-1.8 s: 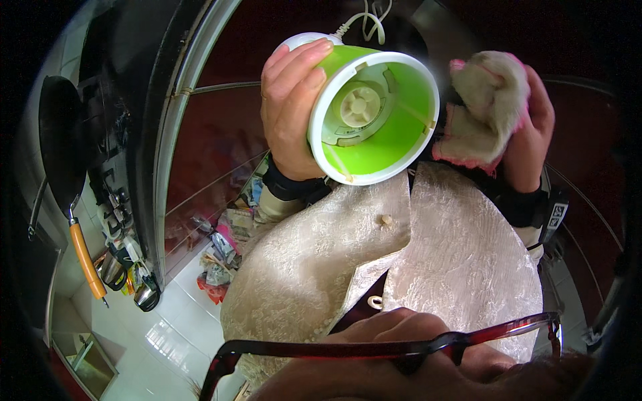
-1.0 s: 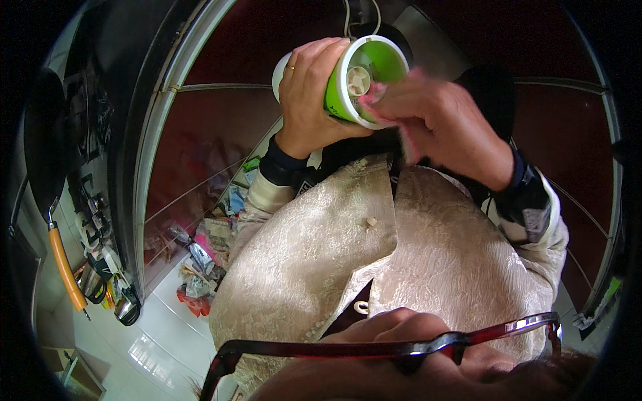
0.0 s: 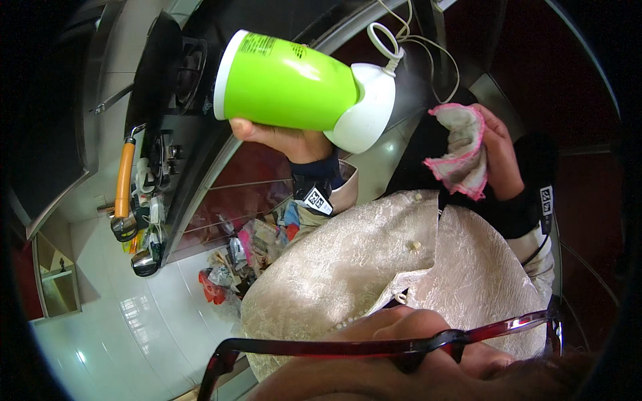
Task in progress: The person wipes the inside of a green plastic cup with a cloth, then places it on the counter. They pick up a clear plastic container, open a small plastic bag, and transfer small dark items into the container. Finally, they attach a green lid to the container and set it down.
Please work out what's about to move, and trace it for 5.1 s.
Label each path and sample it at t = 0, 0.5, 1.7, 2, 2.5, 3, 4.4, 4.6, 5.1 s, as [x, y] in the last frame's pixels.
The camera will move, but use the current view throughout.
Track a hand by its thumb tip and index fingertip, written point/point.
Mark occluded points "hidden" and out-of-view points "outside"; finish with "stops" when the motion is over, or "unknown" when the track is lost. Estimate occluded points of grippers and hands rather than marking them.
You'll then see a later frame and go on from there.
green and white blender base with cord: [301, 88] [292, 112] [300, 146] [304, 169] [321, 161] [336, 133] [358, 92] [376, 95] [414, 68]
white cloth with pink trim: [459, 148] [424, 142] [429, 154] [456, 117] [409, 109] [394, 124] [495, 81] [434, 118] [427, 147]
left hand: [229, 132]/[252, 63] [238, 170]/[240, 91] [229, 188]/[215, 92] [219, 189]/[226, 109] [265, 166]/[254, 82] [258, 159]/[292, 62] [337, 123]/[321, 61] [393, 148]/[338, 58] [448, 117]/[361, 25]
right hand: [469, 121]/[458, 113] [438, 103]/[407, 90] [432, 102]/[421, 106] [470, 69]/[454, 59] [394, 108]/[381, 84] [393, 153]/[399, 132] [520, 62]/[510, 21] [409, 97]/[402, 49] [454, 118]/[452, 42]

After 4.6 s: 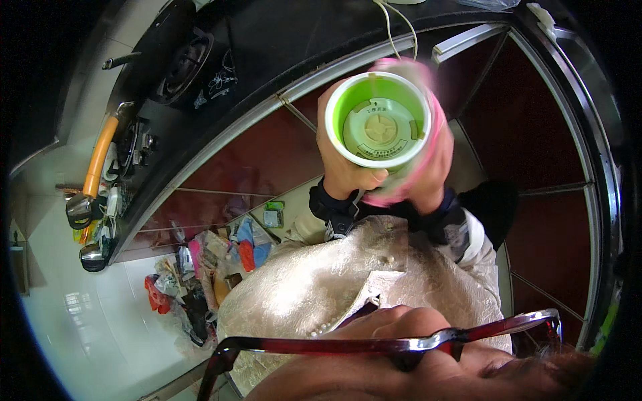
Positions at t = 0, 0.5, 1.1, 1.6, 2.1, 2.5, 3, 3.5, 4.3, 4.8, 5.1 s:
green and white blender base with cord: [378, 124] [413, 107] [452, 113] [436, 124] [418, 94] [421, 85] [426, 90] [418, 104] [427, 102] [435, 129] [437, 106]
white cloth with pink trim: [421, 150] [410, 174] [455, 154] [459, 161] [425, 128] [417, 118] [430, 116] [453, 137] [430, 144] [477, 155] [441, 147]
left hand: [389, 169]/[348, 86] [434, 151]/[378, 63] [449, 139]/[438, 65] [426, 140]/[418, 62] [436, 112]/[379, 55] [435, 103]/[382, 54] [445, 122]/[387, 55] [426, 132]/[374, 53] [442, 139]/[377, 56] [432, 164]/[396, 60] [450, 137]/[395, 51]
right hand: [407, 130]/[405, 90] [439, 151]/[444, 91] [477, 108]/[481, 83] [457, 123]/[461, 71] [417, 118]/[469, 79] [425, 104]/[469, 78] [444, 105]/[473, 74] [458, 104]/[442, 75] [451, 155]/[471, 89] [493, 111]/[450, 89] [444, 129]/[466, 91]

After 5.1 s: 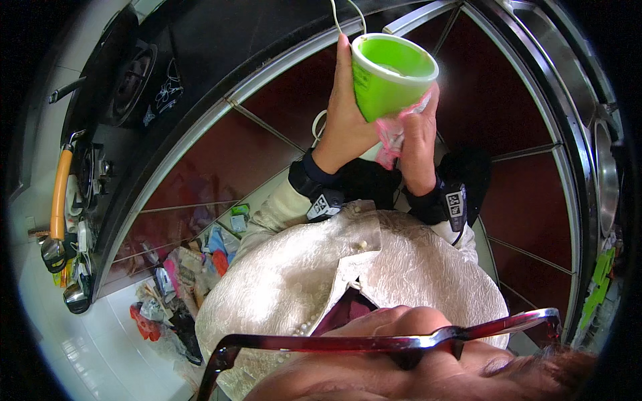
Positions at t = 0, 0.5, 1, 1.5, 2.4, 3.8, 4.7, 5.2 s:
green and white blender base with cord: [388, 88] [392, 96] [390, 93] [355, 87] [367, 120] [397, 138] [405, 139] [423, 121]
white cloth with pink trim: [397, 130] [407, 123] [417, 101] [395, 80] [403, 136] [412, 164] hidden hidden
left hand: [406, 119]/[338, 37] [387, 119]/[355, 52] [396, 114]/[367, 53] [359, 103]/[350, 64] [335, 102]/[334, 72] [402, 144]/[397, 100] [405, 166]/[408, 114] [428, 145]/[422, 103]
right hand: [398, 111]/[418, 69] [386, 101]/[413, 59] [383, 114]/[423, 58] [357, 122]/[376, 74] [424, 112]/[390, 75] [429, 125]/[408, 115] [426, 135]/[408, 130] [414, 128]/[402, 129]

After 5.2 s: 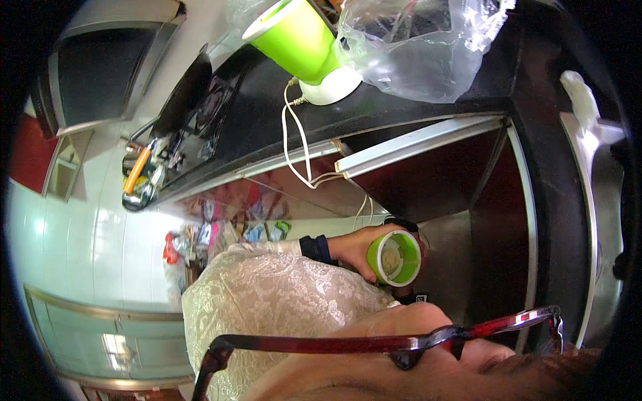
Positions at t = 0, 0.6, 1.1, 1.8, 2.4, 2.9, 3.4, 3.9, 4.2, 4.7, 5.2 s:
green and white blender base with cord: [392, 259] [392, 262] [313, 245] [246, 234] [230, 216] [214, 195] [138, 125] hidden hidden hidden hidden
white cloth with pink trim: hidden hidden [372, 305] [451, 164] [368, 144] [359, 122] [455, 294] [422, 355] [376, 328] [509, 397] outside
green and white blender base with cord: [304, 48] [304, 48] [304, 48] [304, 48] [325, 49] [493, 384] stops
left hand: [374, 285]/[411, 237] [380, 289]/[406, 238] [303, 268]/[341, 202] [234, 256]/[257, 199] [221, 235]/[239, 186] [201, 204]/[226, 174] [106, 128]/[149, 102] unknown
right hand: [404, 255]/[395, 249] [402, 264]/[390, 261] [393, 261]/[379, 271] [452, 120]/[460, 131] [362, 105]/[389, 87] [354, 93]/[375, 79] [467, 269]/[456, 255] [423, 319]/[420, 318] [349, 295]/[358, 236] [528, 388]/[524, 393] outside

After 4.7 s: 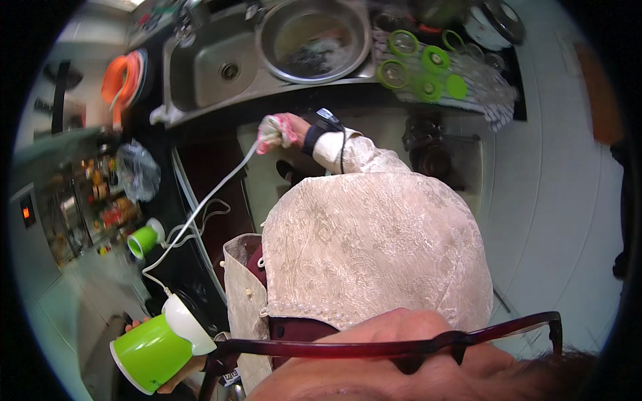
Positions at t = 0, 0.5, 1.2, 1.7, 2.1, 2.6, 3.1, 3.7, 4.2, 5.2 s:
green and white blender base with cord: [160, 346] [104, 262] [78, 197] [85, 180] [98, 180] [207, 170] [219, 203] [203, 223] [204, 209] [226, 179]
white cloth with pink trim: [274, 132] [388, 156] [430, 186] [471, 204] [468, 200] [329, 188] [311, 144] [321, 117] [329, 96] [263, 29]
left hand: outside/[117, 339] [87, 303]/[70, 243] [68, 221]/[68, 171] [67, 203]/[72, 162] [78, 198]/[89, 161] [188, 168]/[213, 146] [203, 207]/[225, 185] [188, 232]/[204, 210] [188, 219]/[206, 192] [217, 191]/[231, 152]
right hand: [268, 116]/[264, 124] [401, 143]/[392, 148] [441, 180]/[440, 172] [476, 199]/[482, 191] [474, 194]/[474, 188] [300, 171]/[297, 171] [322, 111]/[321, 112] [240, 143]/[238, 141] [339, 84]/[340, 82] [244, 162]/[239, 168]

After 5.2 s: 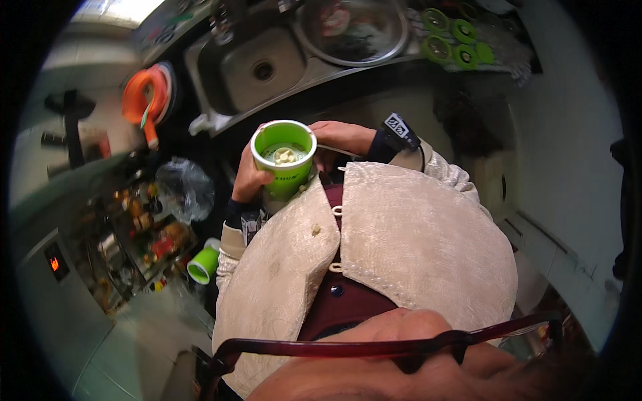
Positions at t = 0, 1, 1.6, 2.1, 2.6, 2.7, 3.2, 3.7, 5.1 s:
green and white blender base with cord: [284, 160] [426, 85] [445, 106] [467, 129] [494, 149] [498, 146] [507, 141] [499, 141] [497, 110]
clear plastic blender cup: hidden hidden [521, 32] [521, 32] [521, 32] [551, 55] [554, 56] [558, 28] hidden
clear plastic blender cup: hidden hidden hidden [513, 32] [513, 32] [513, 32] [513, 32] [513, 32] [501, 19]
left hand: [277, 173]/[282, 131] [416, 109]/[428, 54] [431, 121]/[463, 84] [449, 111]/[476, 79] [491, 51]/[501, 25] [495, 50]/[503, 24] [500, 46]/[502, 24] [509, 8]/outside [490, 21]/[484, 2]
right hand: [300, 139]/[293, 149] [457, 88]/[440, 87] [455, 114]/[457, 90] [479, 156]/[487, 140] [497, 178]/[509, 166] [503, 176]/[513, 165] [514, 170]/[520, 157] [507, 169]/[511, 158] [509, 135]/[514, 125]

